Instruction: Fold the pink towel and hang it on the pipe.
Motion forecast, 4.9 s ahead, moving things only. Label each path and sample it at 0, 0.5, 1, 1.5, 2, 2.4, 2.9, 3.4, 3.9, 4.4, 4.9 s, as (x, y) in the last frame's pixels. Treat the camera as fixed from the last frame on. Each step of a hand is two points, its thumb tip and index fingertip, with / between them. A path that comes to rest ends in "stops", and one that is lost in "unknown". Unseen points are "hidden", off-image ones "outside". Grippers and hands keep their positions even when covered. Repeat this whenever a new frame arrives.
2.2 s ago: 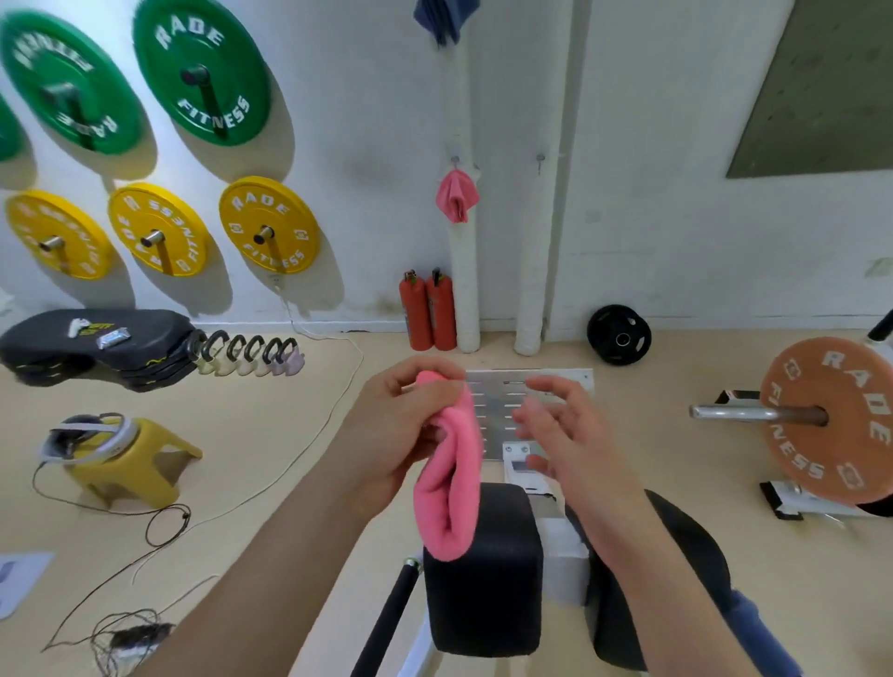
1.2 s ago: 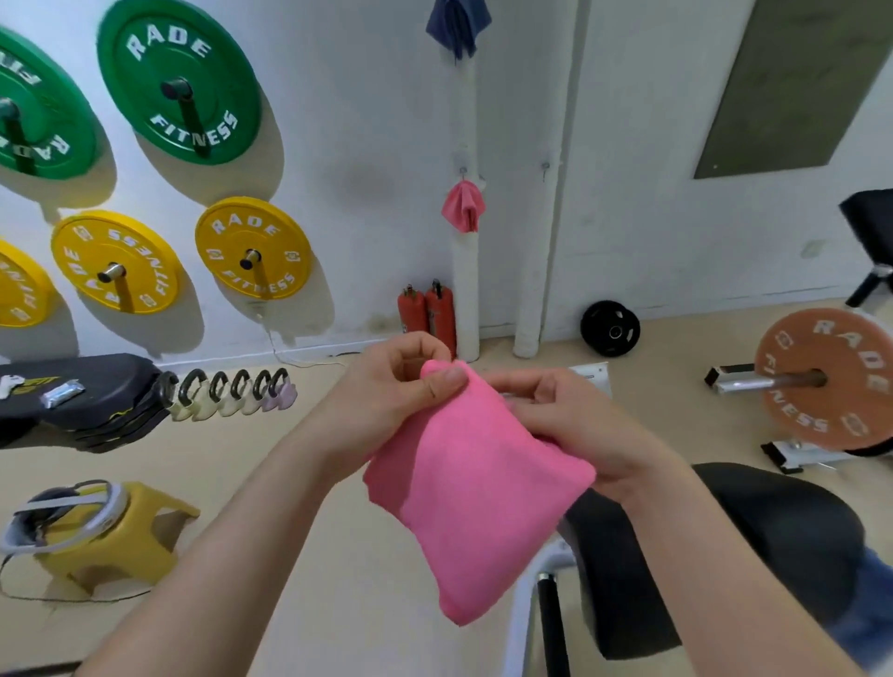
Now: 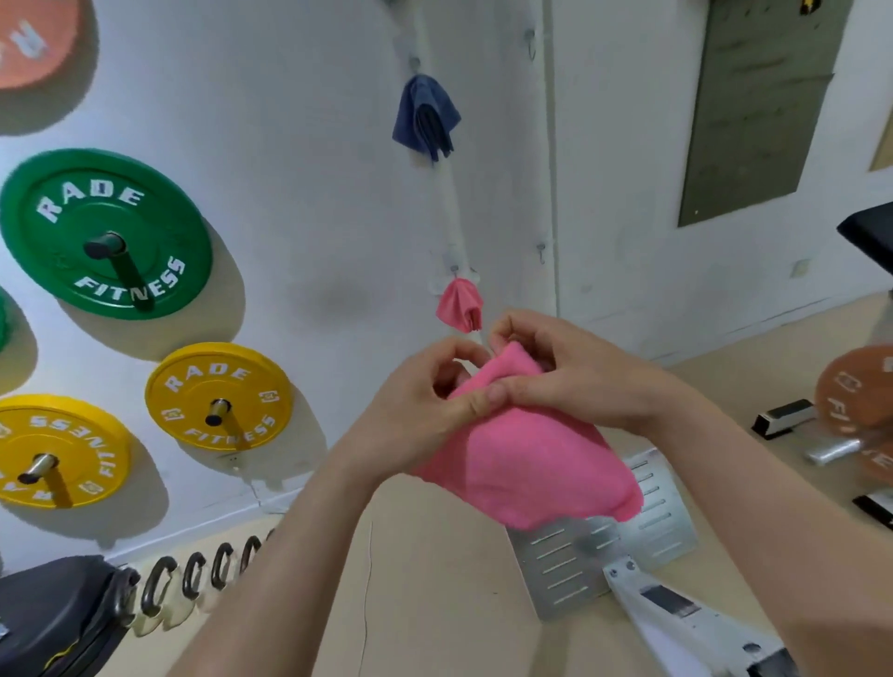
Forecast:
pink towel: (530, 454) (464, 321) (519, 274) (556, 245) (532, 184) (529, 94) (532, 100) (537, 102) (535, 97) stops
left hand: (517, 392)/(502, 373) (429, 272)/(426, 270) (507, 235)/(511, 231) (558, 200)/(557, 214) (534, 141)/(534, 149) (528, 44)/(532, 38) (526, 59)/(533, 50) (523, 59)/(534, 49) (530, 86)/(529, 63) (534, 100)/(540, 99) (590, 208)/(600, 204)
right hand: (491, 397)/(502, 374) (466, 302)/(464, 296) (516, 268)/(517, 262) (555, 203)/(562, 210) (543, 147)/(541, 153) (540, 39)/(534, 46) (538, 58)/(548, 52) (534, 64)/(532, 57) (533, 79)/(538, 61) (559, 102)/(556, 94) (595, 208)/(591, 212)

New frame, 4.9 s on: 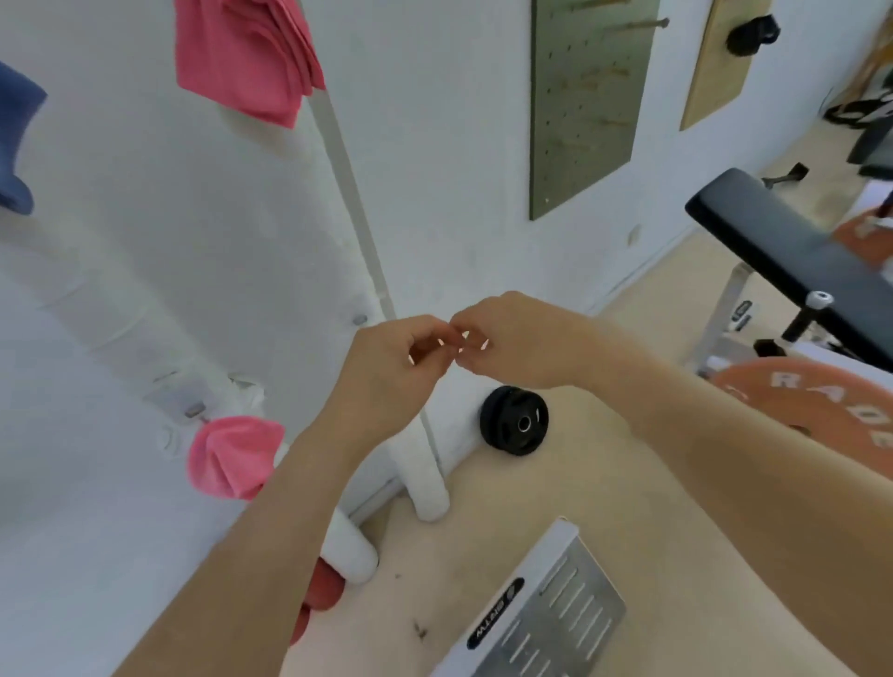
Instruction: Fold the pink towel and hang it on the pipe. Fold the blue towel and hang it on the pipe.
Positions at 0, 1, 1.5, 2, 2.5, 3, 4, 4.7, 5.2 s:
left hand: (442, 345)/(465, 343) outside unknown
right hand: (454, 345)/(446, 347) outside unknown

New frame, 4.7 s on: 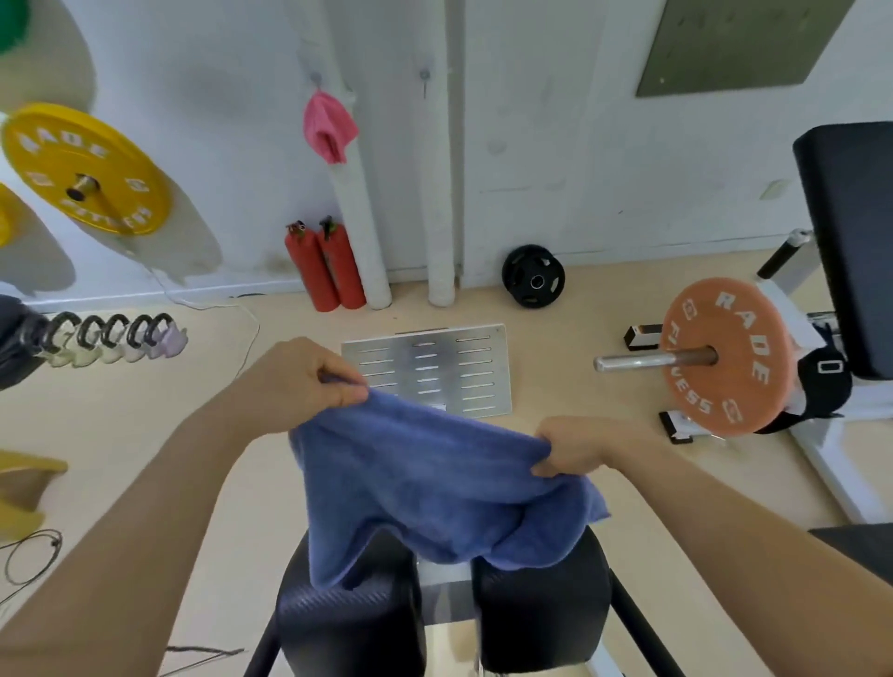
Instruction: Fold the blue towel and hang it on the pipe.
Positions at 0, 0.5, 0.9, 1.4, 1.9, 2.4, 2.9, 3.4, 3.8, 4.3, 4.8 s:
blue towel: (440, 482) (423, 388) (445, 549) (438, 553) (415, 553) (382, 553) (389, 545) (392, 579) (384, 584) (382, 543) (382, 546)
left hand: (362, 392)/(373, 393) (203, 428)/(239, 400) (289, 609)/(311, 599) (282, 626)/(289, 626) (271, 617)/(286, 585) (352, 572)/(354, 539) (377, 545)/(382, 531) (375, 513)/(375, 483) (355, 547)/(339, 552) (357, 472)/(354, 478) (355, 466)/(353, 464)
right hand: (536, 469)/(554, 469) (576, 435)/(561, 406) (538, 598)/(523, 572) (523, 615)/(517, 589) (487, 592)/(486, 547) (418, 589)/(417, 544) (385, 533)/(376, 510) (357, 509)/(341, 500) (361, 549)/(337, 544) (362, 481)/(347, 473) (369, 486)/(358, 479)

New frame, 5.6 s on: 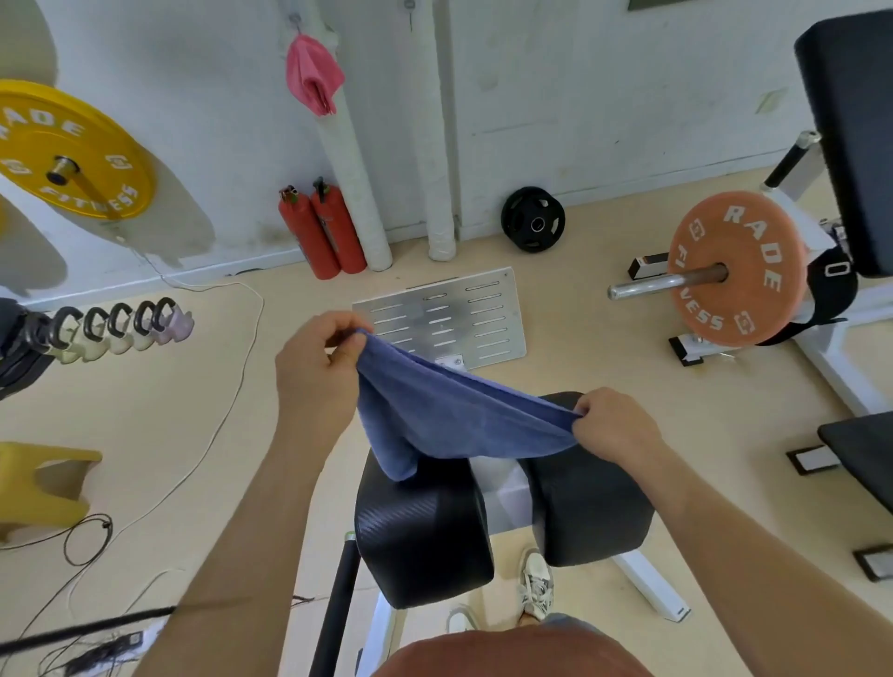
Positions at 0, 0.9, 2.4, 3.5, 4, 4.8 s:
blue towel: (449, 412) (494, 335) (546, 462) (460, 335) (451, 514) (435, 484)
left hand: (352, 340)/(371, 328) (360, 285)/(369, 282) (472, 513)/(490, 479) (349, 381)/(373, 359) (394, 568)/(397, 576) (377, 463)/(395, 463)
right hand: (590, 431)/(576, 432) (632, 259)/(605, 257) (493, 503)/(473, 469) (541, 309)/(526, 313) (542, 474)/(540, 479) (406, 499)/(396, 458)

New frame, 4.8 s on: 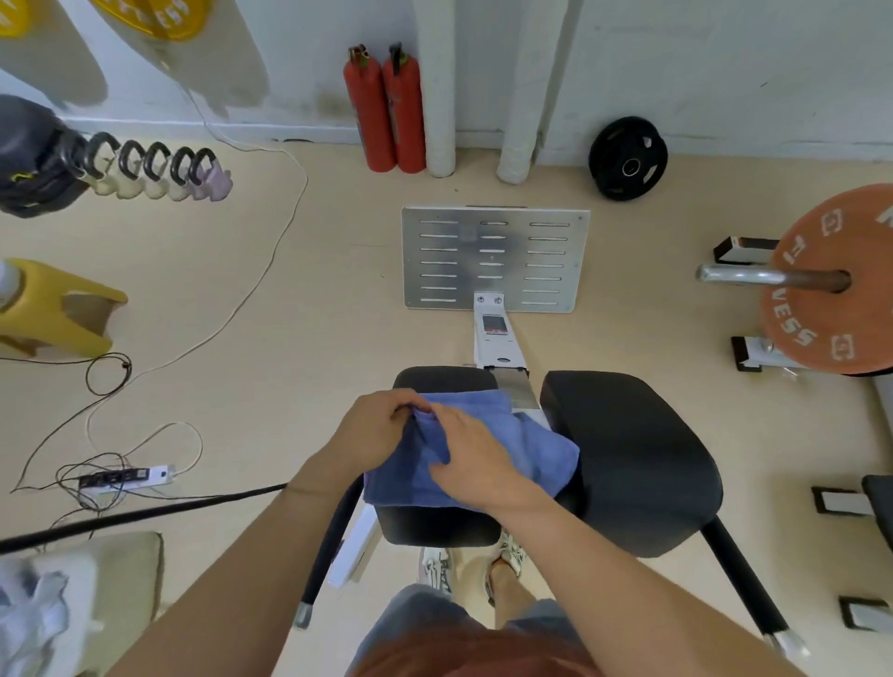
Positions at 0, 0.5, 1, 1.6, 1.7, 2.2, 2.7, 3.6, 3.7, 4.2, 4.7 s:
blue towel: (467, 447) (448, 454) (486, 429) (550, 471) (557, 478) (595, 428) (566, 445) (485, 211) (464, 265) (443, 458) (447, 464)
left hand: (408, 407)/(428, 412) (388, 411)/(387, 417) (485, 362)/(500, 354) (573, 374)/(614, 354) (581, 378)/(636, 365) (475, 412)/(525, 407) (470, 380)/(517, 398) (382, 247)/(410, 226) (369, 337)/(399, 321) (407, 558)/(410, 510) (453, 545)/(465, 537)
right hand: (431, 454)/(428, 405) (416, 418)/(437, 431) (495, 386)/(485, 389) (587, 373)/(590, 367) (596, 380)/(601, 380) (673, 362)/(713, 372) (649, 369)/(638, 352) (581, 255)/(574, 243) (542, 348)/(539, 340) (498, 534)/(493, 528) (484, 467)/(503, 461)

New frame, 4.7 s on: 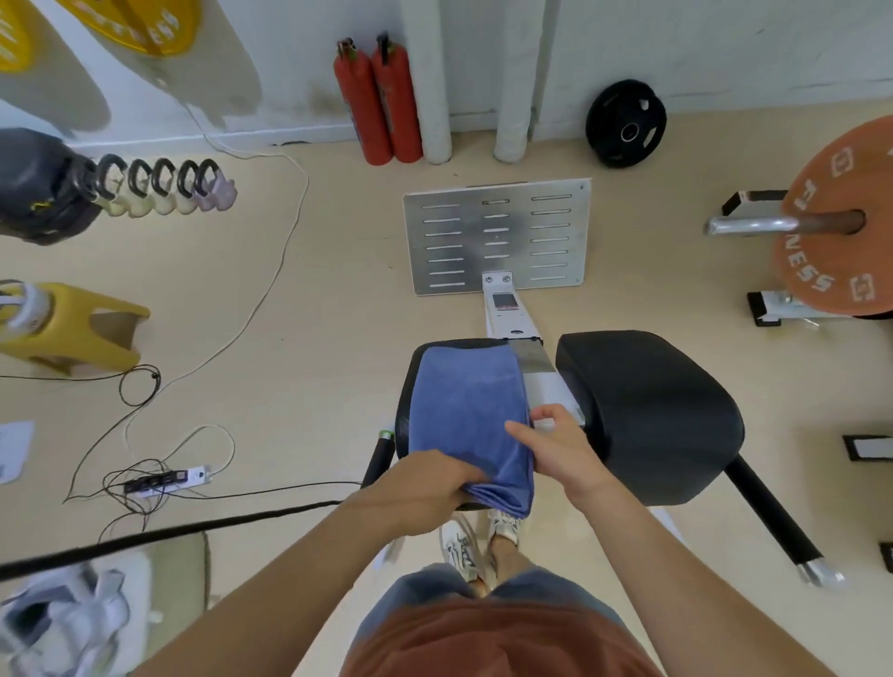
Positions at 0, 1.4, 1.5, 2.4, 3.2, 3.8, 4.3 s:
blue towel: (470, 422) (506, 423) (509, 416) (522, 464) (525, 394) (453, 224) (251, 197)
left hand: (483, 494)/(494, 487) (467, 395)/(501, 390) (472, 393)/(505, 382) (500, 367)/(501, 356) (488, 384)/(451, 377) (432, 226)/(407, 185) (198, 188)/(60, 240)
right hand: (506, 422)/(524, 417) (517, 387)/(488, 382) (515, 377)/(491, 379) (516, 409)/(479, 397) (572, 340)/(565, 316) (493, 191)/(487, 194) (402, 184)/(337, 128)

